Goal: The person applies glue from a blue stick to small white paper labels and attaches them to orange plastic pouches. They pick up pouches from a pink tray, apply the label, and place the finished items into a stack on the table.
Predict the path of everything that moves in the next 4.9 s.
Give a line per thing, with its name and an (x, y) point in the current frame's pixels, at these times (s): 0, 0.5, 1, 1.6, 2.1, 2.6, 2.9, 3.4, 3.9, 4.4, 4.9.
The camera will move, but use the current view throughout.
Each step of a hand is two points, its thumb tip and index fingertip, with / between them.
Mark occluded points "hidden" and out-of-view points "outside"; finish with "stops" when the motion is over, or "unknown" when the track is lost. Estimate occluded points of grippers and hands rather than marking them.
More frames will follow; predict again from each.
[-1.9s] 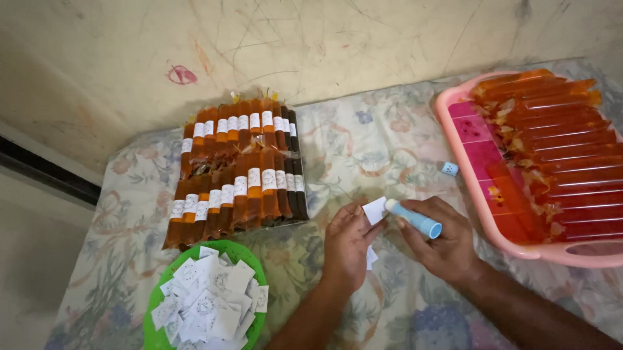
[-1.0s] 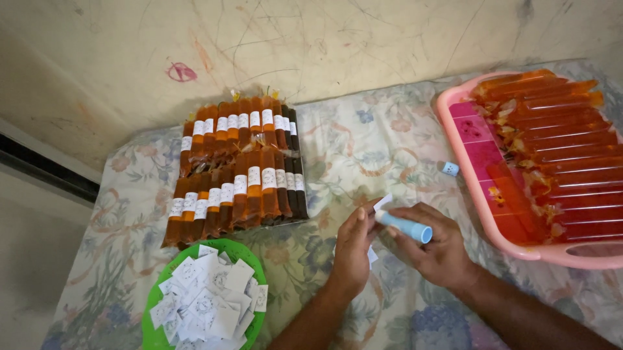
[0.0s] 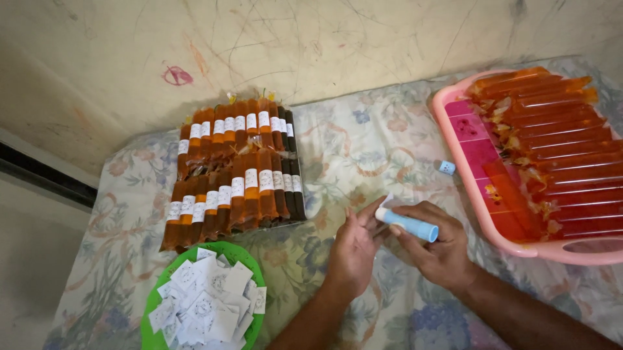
blue glue stick: (408, 224) (418, 209) (420, 211) (423, 205) (413, 220) (415, 219) (428, 208) (424, 213) (407, 224) (404, 223) (402, 228)
small white paper label: (386, 203) (386, 206) (386, 204) (388, 207) (387, 209) (386, 212) (386, 213) (377, 207) (377, 216) stops
left hand: (346, 211)/(386, 196) (345, 210)/(387, 195) (346, 209)/(390, 190) (347, 211)/(389, 191) (348, 214)/(390, 198) (351, 214)/(394, 200) (379, 220)/(381, 200) (375, 216)/(379, 212) (377, 215)/(376, 212) (371, 213)/(374, 213) (373, 216)/(371, 196)
right hand: (393, 228)/(393, 209) (404, 210)/(407, 196) (407, 213)/(408, 198) (408, 208)/(410, 194) (398, 225)/(397, 207) (400, 225)/(400, 206) (413, 209)/(414, 195) (409, 215)/(410, 202) (393, 228)/(394, 211) (390, 229)/(392, 210) (387, 232)/(387, 212)

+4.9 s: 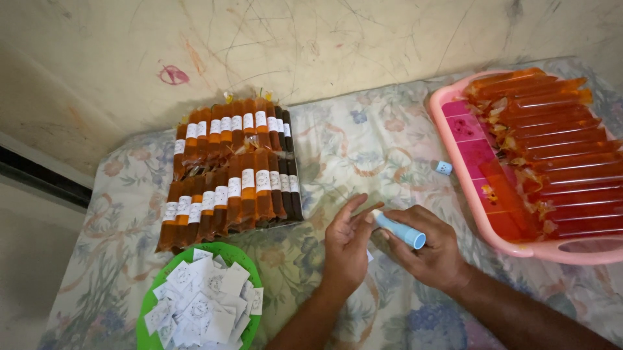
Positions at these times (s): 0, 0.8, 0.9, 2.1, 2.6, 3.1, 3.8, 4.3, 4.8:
blue glue stick: (399, 228) (405, 218) (402, 221) (411, 220) (414, 214) (417, 212) (408, 224) (415, 217) (416, 217)
left hand: (370, 217)/(368, 196) (361, 215)/(365, 193) (361, 217)/(363, 192) (368, 217)/(368, 197) (361, 214)/(365, 195) (358, 211)/(364, 196) (348, 209)/(363, 195) stops
right hand: (384, 233)/(384, 213) (392, 220)/(394, 204) (388, 224)/(388, 207) (396, 222)/(397, 206) (401, 215)/(402, 200) (403, 211)/(404, 198) (394, 228)/(396, 210) (400, 216)/(403, 203) (401, 215)/(405, 204)

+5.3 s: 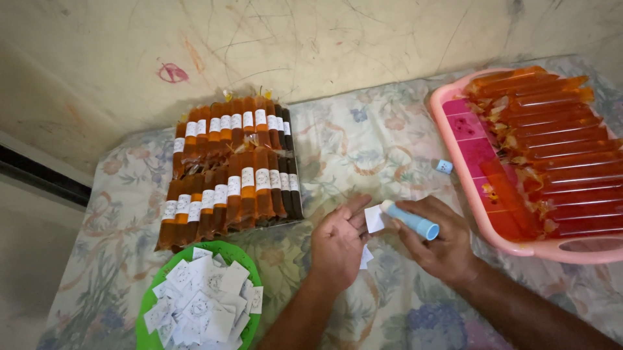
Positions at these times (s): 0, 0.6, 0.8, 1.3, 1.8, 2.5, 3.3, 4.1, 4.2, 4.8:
blue glue stick: (411, 220) (418, 214) (409, 223) (404, 227) (415, 200) (422, 206) stops
small white paper label: (375, 219) (374, 218) (371, 217) (370, 217) (366, 212) (379, 203) (388, 200) (391, 194) (391, 195) (399, 186)
left hand: (341, 208)/(370, 195) (337, 205)/(365, 193) (335, 209)/(362, 194) (343, 208)/(363, 189) (337, 208)/(355, 187) (375, 228)/(364, 183) (388, 228)/(369, 191) (371, 218)/(370, 198) (372, 218)/(372, 200) (444, 245)/(447, 228)
right hand: (395, 219)/(396, 205) (403, 212)/(406, 198) (397, 223)/(396, 210) (393, 226)/(388, 213) (404, 203)/(406, 188) (381, 229)/(391, 210) (396, 203)/(399, 207) (401, 201)/(404, 202) (401, 204)/(400, 198) (411, 197)/(412, 188)

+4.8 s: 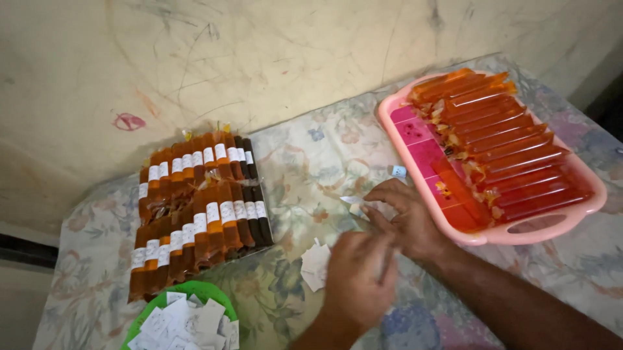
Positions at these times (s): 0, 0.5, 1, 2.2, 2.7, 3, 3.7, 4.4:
small white paper label: (352, 200) (367, 210) (369, 208) (360, 201) (358, 201) (376, 185) (420, 146) (341, 233)
orange plastic pouch: hidden hidden hidden (519, 138) (494, 128) (388, 159) (303, 230) (325, 232)
left hand: (394, 252)/(394, 235) (503, 184)/(504, 184) (494, 177)/(497, 170) (555, 130)/(527, 123) (515, 121)/(519, 109) (421, 157)/(393, 129) (304, 210)/(296, 201) (310, 212)/(313, 201)
right hand: (364, 209)/(364, 200) (362, 207)/(366, 206) (361, 205)/(366, 204) (367, 201)/(371, 203) (368, 203)/(368, 200) (373, 201)/(375, 194) (427, 152)/(428, 157) (346, 235)/(352, 237)

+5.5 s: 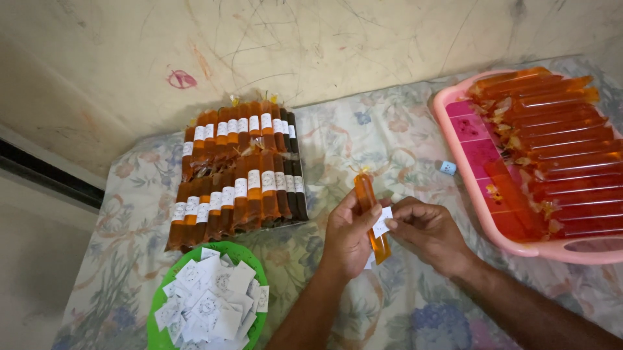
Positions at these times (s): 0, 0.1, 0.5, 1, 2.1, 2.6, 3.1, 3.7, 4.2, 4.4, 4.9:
small white paper label: (382, 222) (383, 223) (382, 223) (380, 228) (382, 225) (378, 225) (375, 224) (377, 217) (377, 204) (379, 207) (314, 196)
orange plastic pouch: (372, 218) (372, 218) (374, 218) (374, 218) (373, 215) (373, 215) (365, 206) (370, 204) (373, 196) (373, 197) (309, 189)
left hand: (379, 206)/(376, 186) (387, 211)/(377, 189) (384, 211)/(376, 182) (382, 208)/(375, 177) (387, 211)/(371, 184) (388, 211)/(372, 186) (379, 206)/(363, 184) (370, 214)/(361, 179) (389, 213)/(353, 183) (398, 217)/(382, 207) (330, 208)/(323, 195)
right hand: (387, 221)/(390, 224) (386, 223)/(387, 226) (387, 225)/(389, 225) (387, 222)/(382, 209) (377, 234)/(377, 228) (380, 233)/(379, 223) (374, 247)/(380, 238) (375, 251)/(379, 242) (378, 241)/(384, 231) (388, 234)/(394, 226) (382, 243)/(385, 220)

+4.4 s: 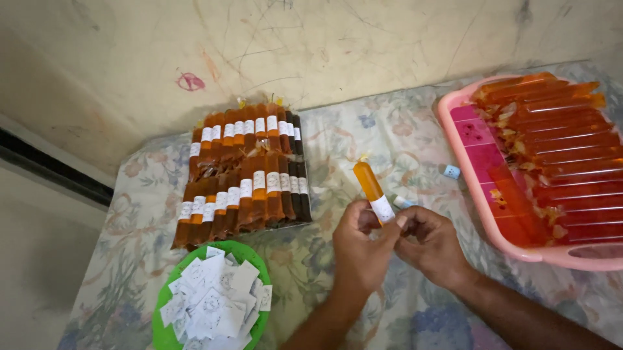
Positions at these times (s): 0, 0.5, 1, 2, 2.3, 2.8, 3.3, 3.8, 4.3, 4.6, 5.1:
small white paper label: (383, 209) (318, 196) (222, 190) (225, 194) (222, 197) stops
orange plastic pouch: (377, 198) (314, 189) (221, 194) (223, 191) (222, 194) (220, 205) stops
left hand: (401, 218)/(385, 208) (334, 209)/(327, 196) (230, 199)/(220, 190) (238, 195)/(231, 188) (238, 197)/(232, 190) (311, 208)/(315, 202) (386, 228)/(387, 225) (351, 212)/(356, 203) (367, 225)/(364, 213) (364, 230)/(364, 232) (365, 234)/(363, 237)
right hand: (391, 235)/(397, 228) (385, 244)/(388, 222) (383, 241)/(384, 226) (383, 243)/(382, 231) (395, 224)/(390, 226) (397, 219)/(394, 226) (409, 208)/(403, 209) (423, 195)/(421, 188) (426, 196)/(420, 185) stops

